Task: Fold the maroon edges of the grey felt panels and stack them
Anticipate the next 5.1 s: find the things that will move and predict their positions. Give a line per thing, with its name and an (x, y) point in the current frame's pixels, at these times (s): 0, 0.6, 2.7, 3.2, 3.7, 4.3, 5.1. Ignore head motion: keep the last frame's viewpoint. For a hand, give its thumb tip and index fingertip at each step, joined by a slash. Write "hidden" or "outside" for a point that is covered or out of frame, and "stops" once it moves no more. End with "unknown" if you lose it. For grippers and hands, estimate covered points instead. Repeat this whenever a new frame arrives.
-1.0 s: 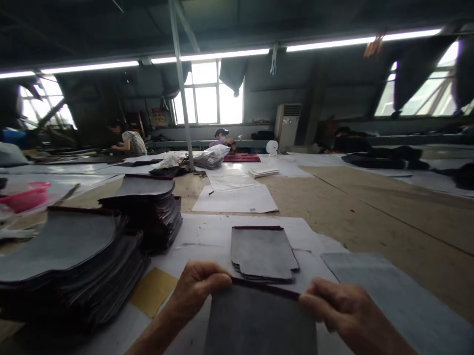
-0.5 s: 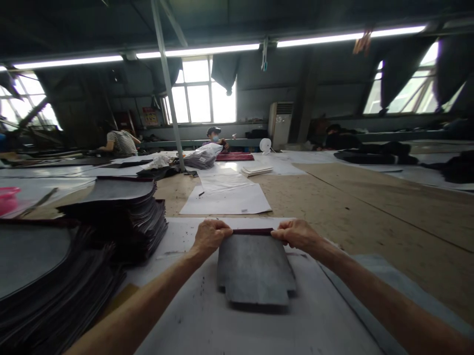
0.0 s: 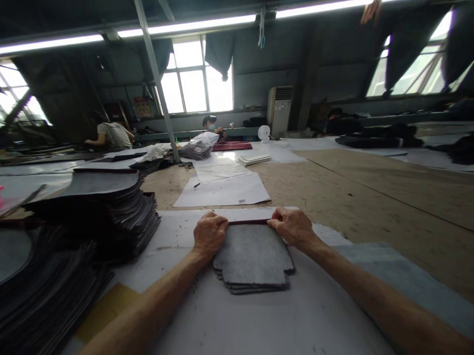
grey felt panel with maroon edge: (407, 286) (407, 286) outside outside hidden hidden outside
left hand: (228, 219)/(225, 222) (232, 238)/(229, 224) (404, 339)/(379, 311) unknown
right hand: (269, 217)/(275, 220) (378, 296)/(373, 290) outside/(467, 269) unknown

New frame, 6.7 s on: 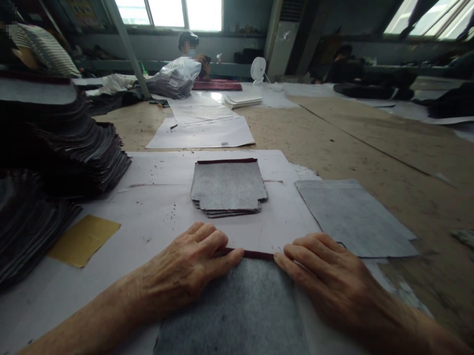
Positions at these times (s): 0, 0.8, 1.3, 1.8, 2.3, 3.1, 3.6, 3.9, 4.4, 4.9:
grey felt panel with maroon edge: (236, 314) (235, 316) (217, 320) (218, 317) (210, 312) (205, 294) (205, 298) (208, 299) (212, 306) (202, 278)
left hand: (225, 262)/(246, 253) (225, 263)/(247, 257) (219, 258)/(243, 252) (192, 250)/(219, 247) (191, 251)/(212, 248) (160, 248)/(189, 249) (154, 263)/(173, 276) (152, 264)/(176, 276) (184, 236)/(196, 232) (198, 244)/(204, 253)
right hand: (296, 268)/(276, 261) (314, 266)/(292, 266) (262, 275)/(246, 262) (269, 273)/(234, 250) (223, 266)/(211, 269) (228, 264)/(201, 243) (228, 261)/(190, 242) (228, 255)/(191, 242) (225, 256)/(226, 256) (226, 255)/(224, 252)

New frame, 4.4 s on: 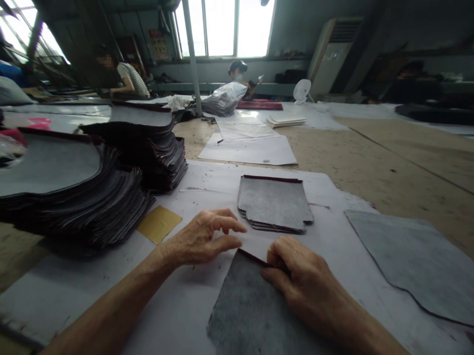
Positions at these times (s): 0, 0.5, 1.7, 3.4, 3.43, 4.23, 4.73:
grey felt panel with maroon edge: (263, 311) (252, 281) (276, 210) (275, 202) stops
grey felt panel with maroon edge: (415, 261) (415, 261) (415, 261) (394, 246) (396, 247) (360, 262) (370, 272)
left hand: (241, 241)/(250, 239) (251, 251)/(254, 260) (258, 173)/(254, 181) unknown
right hand: (271, 269)/(275, 269) (273, 268)/(272, 264) (304, 177)/(306, 185) (448, 274)/(453, 295) (448, 273)/(457, 296) (405, 291)/(399, 302) (395, 305)/(382, 308)

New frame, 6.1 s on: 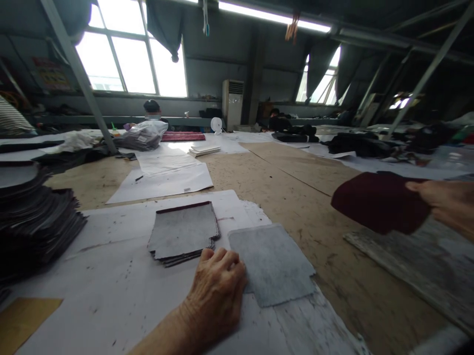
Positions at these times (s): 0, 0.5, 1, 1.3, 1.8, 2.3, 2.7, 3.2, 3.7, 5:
left hand: (241, 280)/(247, 279) (200, 256)/(204, 275) (155, 333)/(174, 309) (158, 321)/(179, 315) (155, 332)/(177, 326) (151, 332)/(174, 328) (149, 331)/(177, 324) (150, 328)/(177, 325) (154, 332)/(179, 322) (103, 346)/(133, 329)

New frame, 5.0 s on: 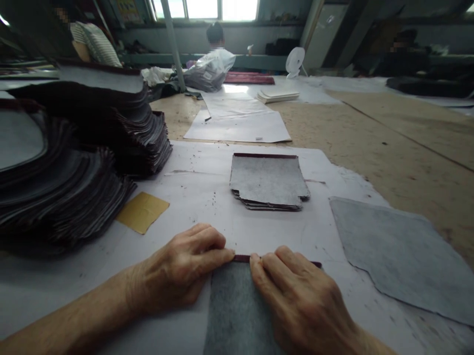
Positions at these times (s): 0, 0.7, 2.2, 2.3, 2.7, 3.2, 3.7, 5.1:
grey felt panel with maroon edge: (252, 314) (242, 312) (245, 323) (246, 324) (255, 287) (277, 269) (277, 179) (272, 178)
grey felt panel with maroon edge: (404, 256) (404, 256) (404, 256) (404, 256) (404, 256) (404, 256) (404, 256) (392, 248)
left hand: (214, 257)/(240, 257) (207, 266)/(236, 263) (211, 316)/(229, 295) (210, 317)/(230, 298) (229, 282)/(238, 253) (227, 242)/(226, 247) (256, 148)/(246, 158) (253, 271)/(264, 254)
right hand: (269, 276)/(250, 266) (248, 273)/(233, 272) (249, 259)/(220, 253) (252, 254)/(230, 249) (262, 259)/(256, 269) (328, 239)/(338, 263) (304, 152)/(311, 160) (428, 303)/(402, 281)

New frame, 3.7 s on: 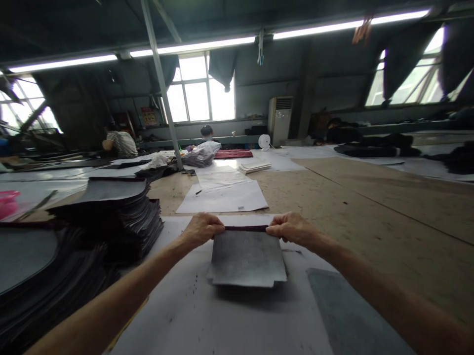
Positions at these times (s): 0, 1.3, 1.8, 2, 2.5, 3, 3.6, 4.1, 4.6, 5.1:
grey felt panel with maroon edge: (352, 316) (375, 330) outside outside outside outside outside outside outside outside
left hand: (228, 227)/(221, 236) outside (200, 300)/(213, 302) (192, 308)/(200, 296) (234, 347)/(243, 326) (234, 340)/(257, 342) (239, 348)/(257, 345) (240, 349)/(270, 345) (244, 349)/(268, 344) (246, 349)/(267, 344)
right hand: (267, 226)/(274, 233) outside unknown

